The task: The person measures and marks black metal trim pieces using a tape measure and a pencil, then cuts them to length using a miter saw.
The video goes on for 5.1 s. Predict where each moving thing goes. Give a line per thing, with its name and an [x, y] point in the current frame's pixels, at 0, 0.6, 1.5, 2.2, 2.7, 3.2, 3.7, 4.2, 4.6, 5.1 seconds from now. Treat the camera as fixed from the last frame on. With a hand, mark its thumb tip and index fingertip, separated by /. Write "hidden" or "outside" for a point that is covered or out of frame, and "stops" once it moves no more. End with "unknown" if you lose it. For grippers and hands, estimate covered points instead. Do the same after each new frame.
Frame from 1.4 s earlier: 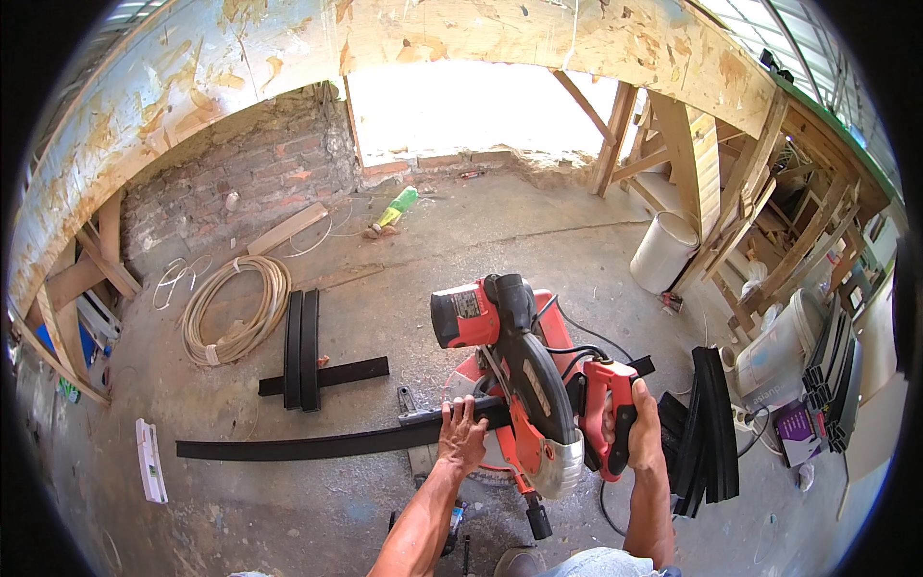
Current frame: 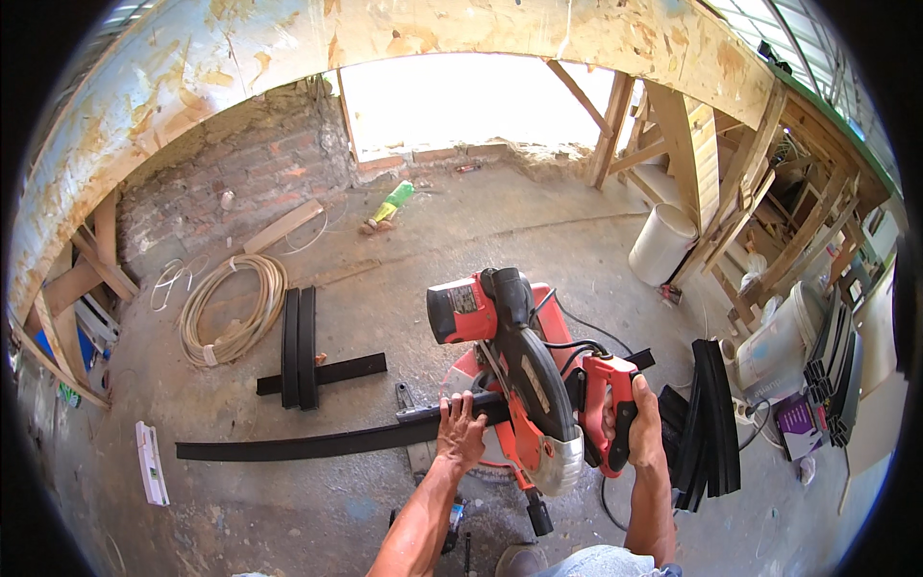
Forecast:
red and black miter saw: [525, 371] [525, 374] [524, 376] [522, 377] [525, 379] [528, 358] [525, 342] [519, 348] stops
long black metal trim piece: [349, 441] [349, 443] [349, 443] [347, 444] [345, 442] [355, 439] [353, 443] [347, 446] [355, 496] [356, 501]
left hand: [482, 429]/[482, 419] [481, 431]/[482, 420] [481, 431]/[482, 420] [481, 430]/[481, 419] [483, 429]/[480, 417] [470, 434]/[468, 419] [437, 467]/[440, 441] [400, 457]/[412, 428] [398, 513]/[420, 497] [380, 505]/[406, 487]
right hand: [645, 375]/[607, 406] [647, 385]/[606, 414] [646, 393]/[604, 419] [642, 405]/[602, 429] [643, 408]/[601, 428] [608, 297]/[593, 333] [590, 238]/[574, 262] [632, 262]/[614, 270] [611, 384]/[612, 399] [618, 366]/[615, 370]

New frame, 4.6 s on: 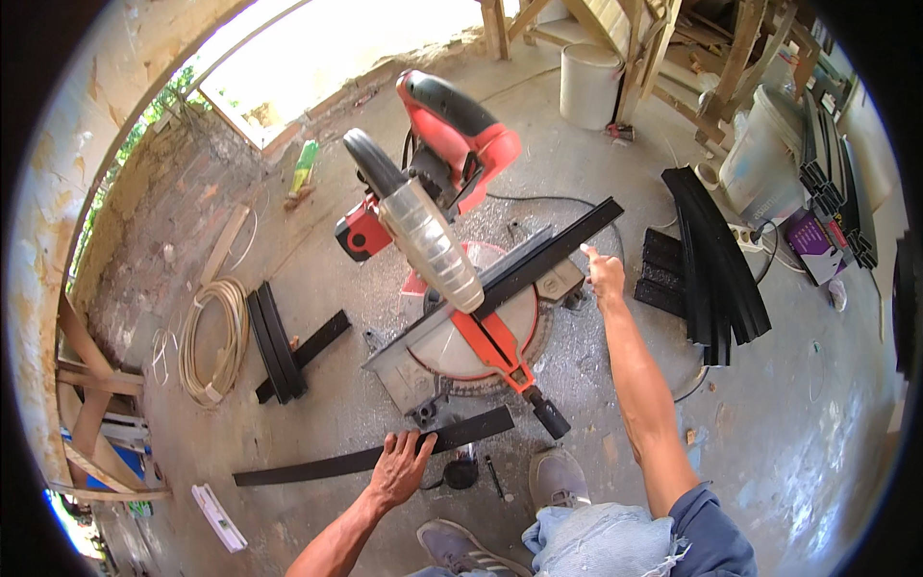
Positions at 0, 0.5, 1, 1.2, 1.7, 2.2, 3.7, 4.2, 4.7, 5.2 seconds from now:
long black metal trim piece: [375, 457] [378, 462] [396, 452] stops
short black metal trim piece: [551, 254] [544, 254] [518, 310] [432, 370] [301, 503] [244, 532] [263, 489] [252, 488] [245, 476] [276, 490]
black and yellow tape measure: [460, 473] [460, 473] [460, 473] [460, 473] [462, 469] [463, 466] [416, 474] [441, 476] [441, 483] [439, 459]
left hand: [416, 459]/[429, 435] [395, 458]/[410, 431] [374, 526]/[374, 495] [374, 545]/[354, 503] [286, 516]/[293, 463] [184, 517]/[195, 508] [255, 462]/[231, 450] [144, 477]/[173, 468] [156, 478]/[193, 448] [133, 492]/[159, 477]
right hand: [588, 247]/[598, 262] [579, 225]/[580, 231] [620, 301]/[628, 282] [579, 337]/[587, 311] [353, 497]/[330, 476] [468, 488]/[449, 474] [415, 495]/[397, 464] [439, 490]/[424, 470] [446, 494]/[431, 474] [448, 472]/[427, 450]

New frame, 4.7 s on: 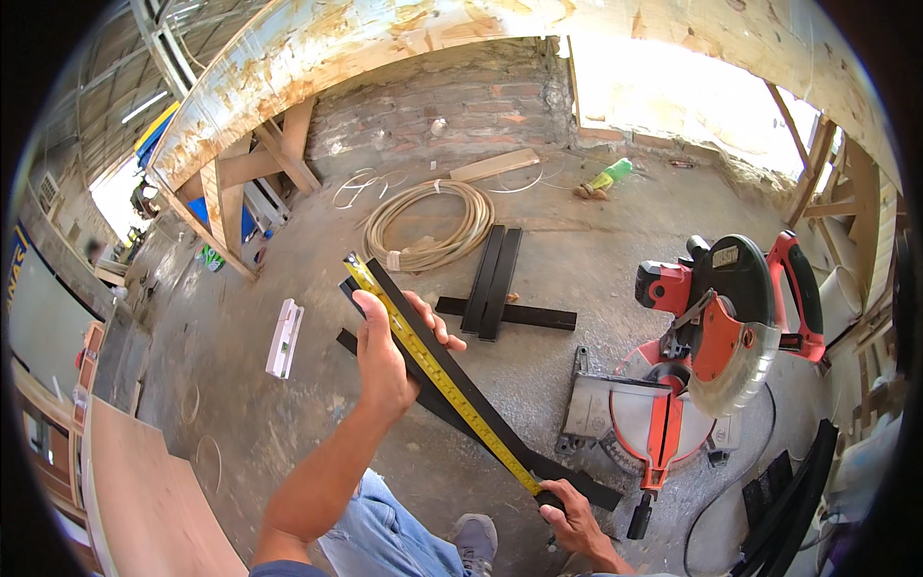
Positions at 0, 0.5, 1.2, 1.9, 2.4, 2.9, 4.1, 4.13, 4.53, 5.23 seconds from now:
short black metal trim piece: [433, 368] [420, 383] [367, 383] [391, 392] [432, 355] [563, 379] [605, 392] [603, 392] [588, 390] [578, 391]
black and yellow tape measure: [551, 501] [576, 487] [607, 474] [597, 479] [550, 538] stops
left hand: [353, 293]/[420, 307] [294, 272]/[338, 288] [232, 268]/[267, 281] [261, 282]/[318, 289] [309, 267]/[361, 278] [428, 319]/[479, 330] [593, 406]/[607, 383] [596, 409]/[615, 389] [614, 416]/[630, 401] [630, 413]/[633, 402]
right hand: [542, 510]/[542, 487] [566, 498]/[569, 471] [591, 492]/[601, 454] [572, 497]/[583, 459] [535, 551]/[547, 522] [626, 419]/[609, 420] [634, 406]/[621, 412] [634, 405]/[621, 411] [673, 426]/[670, 427] [796, 339]/[815, 306]

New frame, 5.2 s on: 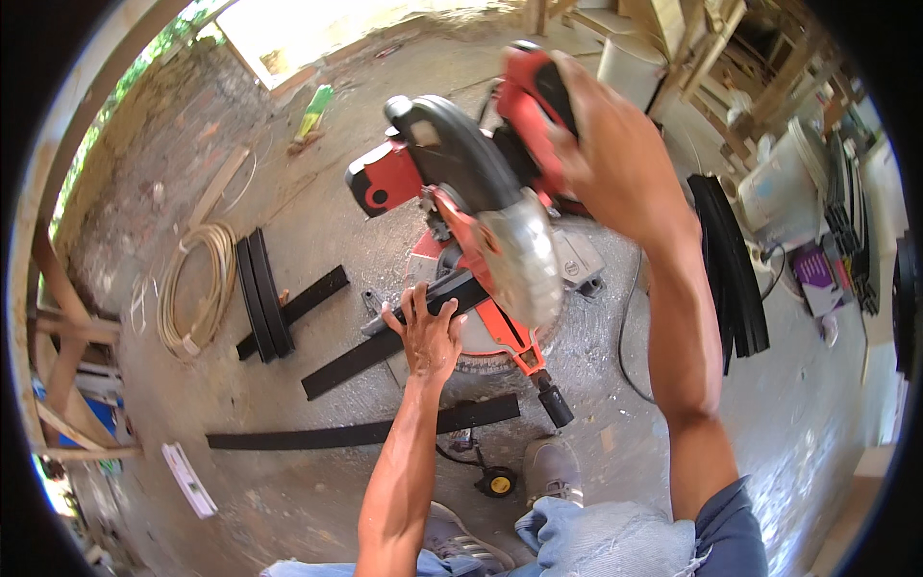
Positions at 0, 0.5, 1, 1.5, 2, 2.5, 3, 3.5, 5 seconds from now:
red and black miter saw: [483, 224] [493, 256] [495, 252] [497, 253] [500, 254] [498, 250] [499, 253] [497, 254] [494, 244]
right hand: [565, 126]/[566, 72] [616, 267]/[649, 214] [616, 259]/[653, 205] unknown

